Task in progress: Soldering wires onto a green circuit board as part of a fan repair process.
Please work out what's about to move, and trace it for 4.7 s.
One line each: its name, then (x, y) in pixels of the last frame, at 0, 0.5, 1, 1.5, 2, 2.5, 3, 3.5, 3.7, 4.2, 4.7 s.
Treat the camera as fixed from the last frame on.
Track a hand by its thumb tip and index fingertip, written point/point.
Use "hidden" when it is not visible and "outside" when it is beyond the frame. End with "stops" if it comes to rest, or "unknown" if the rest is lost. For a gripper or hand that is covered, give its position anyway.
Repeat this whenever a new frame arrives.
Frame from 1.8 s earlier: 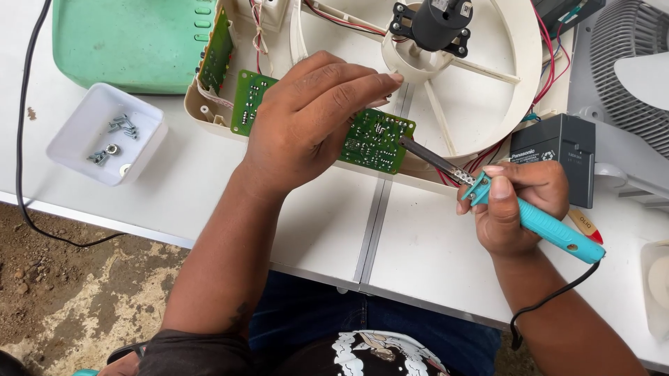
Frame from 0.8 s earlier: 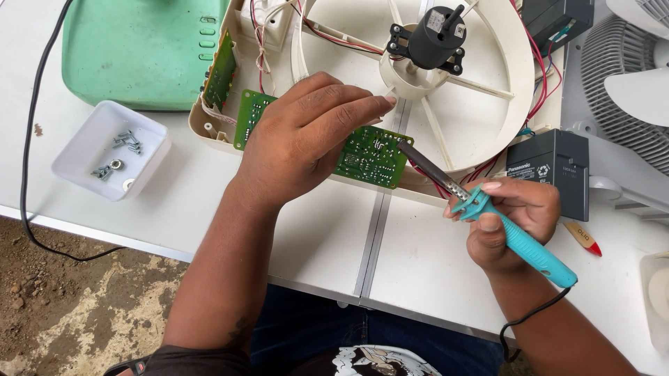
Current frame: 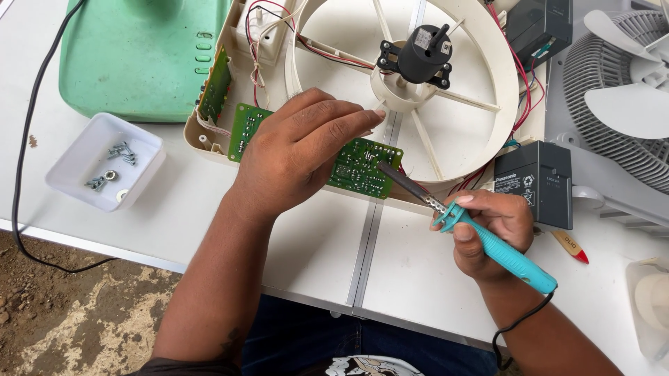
right hand: (460, 231)/(469, 206) (479, 223)/(482, 198) (475, 226)/(479, 200) (472, 225)/(479, 200) (476, 225)/(478, 200) (460, 226)/(468, 204) (457, 228)/(466, 207) (451, 227)/(461, 207) (468, 231)/(473, 201) (461, 212)/(468, 198) (468, 200)/(472, 195)

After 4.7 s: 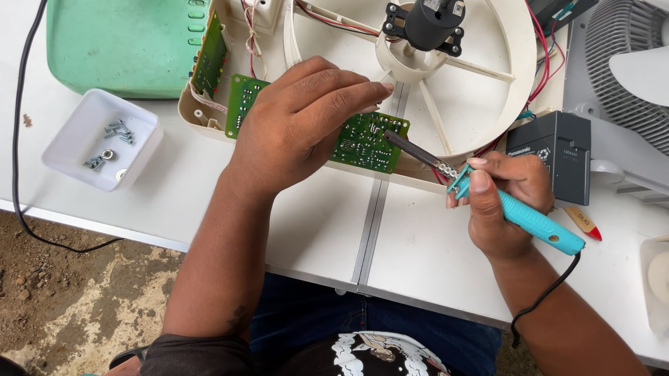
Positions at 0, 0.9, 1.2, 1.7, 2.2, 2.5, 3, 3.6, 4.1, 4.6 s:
teal soldering iron: (488, 195) (505, 196) (503, 197) (494, 198) (479, 209) (477, 209) (477, 210) (500, 209) (495, 207) (490, 208)
left hand: (348, 89)/(383, 87) (343, 84)/(379, 80) (351, 92)/(385, 89) (352, 92)/(383, 88) (354, 92)/(383, 87) (346, 85)/(379, 81) (344, 76)/(372, 69) (351, 94)/(383, 87) stops
right hand: (478, 177)/(483, 172) (500, 176)/(497, 168) (497, 178)/(497, 170) (488, 187)/(488, 171) (467, 199)/(482, 186) (465, 204)/(478, 188) (464, 202)/(478, 189) (497, 194)/(495, 181) (491, 192)/(493, 178) (482, 196)/(490, 180)

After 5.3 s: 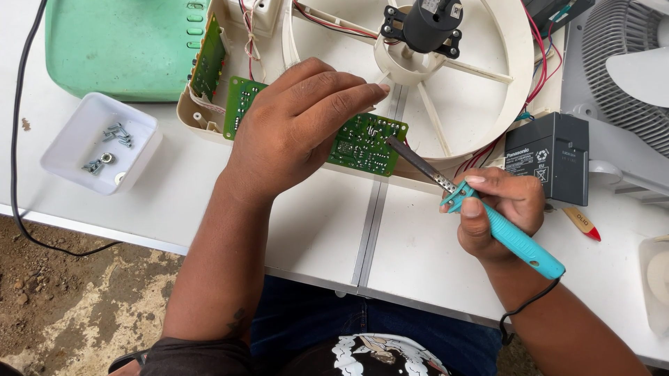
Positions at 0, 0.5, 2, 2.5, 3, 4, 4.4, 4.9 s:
teal soldering iron: (479, 210) (480, 212) (483, 207) (488, 201) (484, 204) (507, 192) (485, 202) (478, 201)
right hand: (469, 205)/(480, 184) (472, 208)/(482, 186) (475, 193)/(482, 180) (482, 186)/(487, 176) (475, 191)/(481, 179) (506, 177)/(505, 168) (477, 194)/(483, 174) (465, 194)/(479, 175)

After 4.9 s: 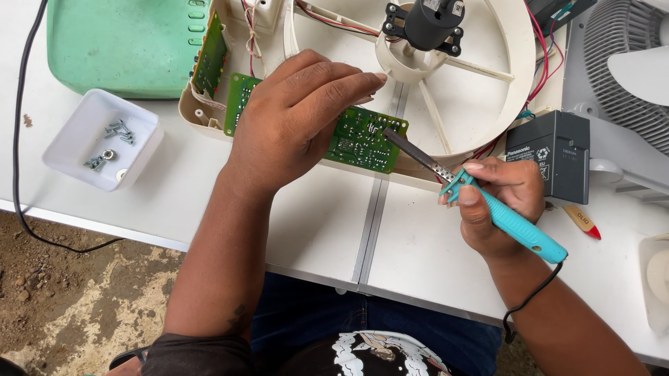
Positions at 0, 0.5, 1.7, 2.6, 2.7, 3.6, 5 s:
teal soldering iron: (479, 198) (478, 200) (479, 198) (470, 201) (473, 202) (471, 199) (494, 198)
left hand: (342, 84)/(375, 78) (345, 80)/(374, 73) (337, 82)/(369, 83) (337, 81)/(370, 80) (335, 84)/(370, 79) (334, 82)/(368, 79) (316, 68)/(358, 64)
right hand: (466, 192)/(479, 173) (465, 192)/(476, 175) (471, 204)/(485, 171) (453, 207)/(471, 177) (464, 214)/(479, 176) (454, 194)/(470, 175) (505, 208)/(500, 170)

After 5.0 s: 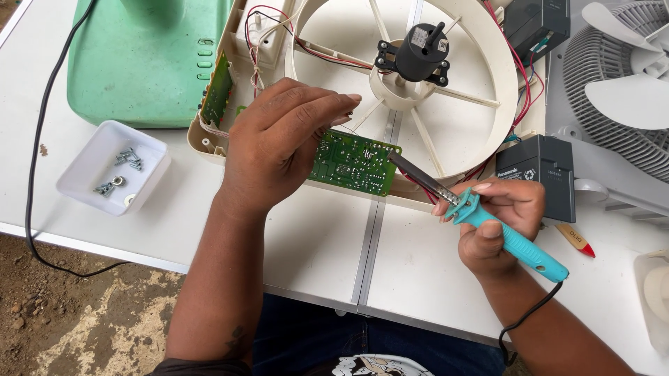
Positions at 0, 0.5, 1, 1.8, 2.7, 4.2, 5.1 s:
teal soldering iron: (483, 218) (469, 214) (458, 214) (451, 215) (477, 207) (454, 215) (462, 214)
left hand: (313, 104)/(351, 100) (329, 110)/(357, 105) (326, 110)/(357, 108) (329, 111)/(356, 105) (325, 106)/(356, 104) (326, 111)/(359, 107) (328, 111)/(357, 107)
right hand: (493, 228)/(488, 192) (463, 221)/(475, 190) (446, 221)/(464, 190) (431, 220)/(453, 200) (473, 206)/(483, 190) (438, 218)/(448, 200) (453, 215)/(458, 192)

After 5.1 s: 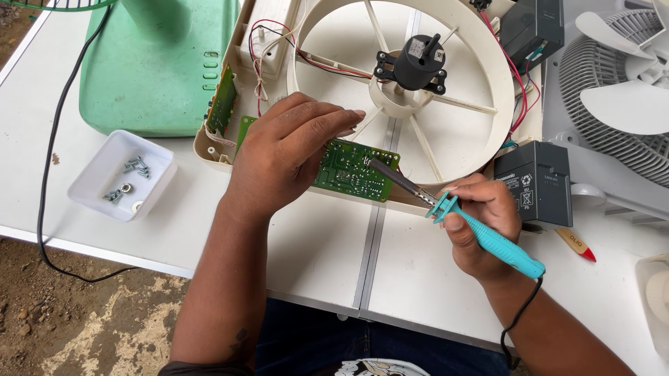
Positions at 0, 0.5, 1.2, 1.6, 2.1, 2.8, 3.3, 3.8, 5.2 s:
teal soldering iron: (461, 218) (464, 222) (461, 223) (459, 221) (465, 219) (455, 220) (450, 227) (459, 224) (465, 217)
right hand: (451, 219)/(456, 197) (456, 223)/(461, 201) (451, 223)/(458, 202) (450, 219)/(458, 200) (456, 215)/(463, 193) (442, 223)/(454, 199) (424, 227)/(443, 207) (437, 222)/(450, 203) (453, 207)/(457, 195)

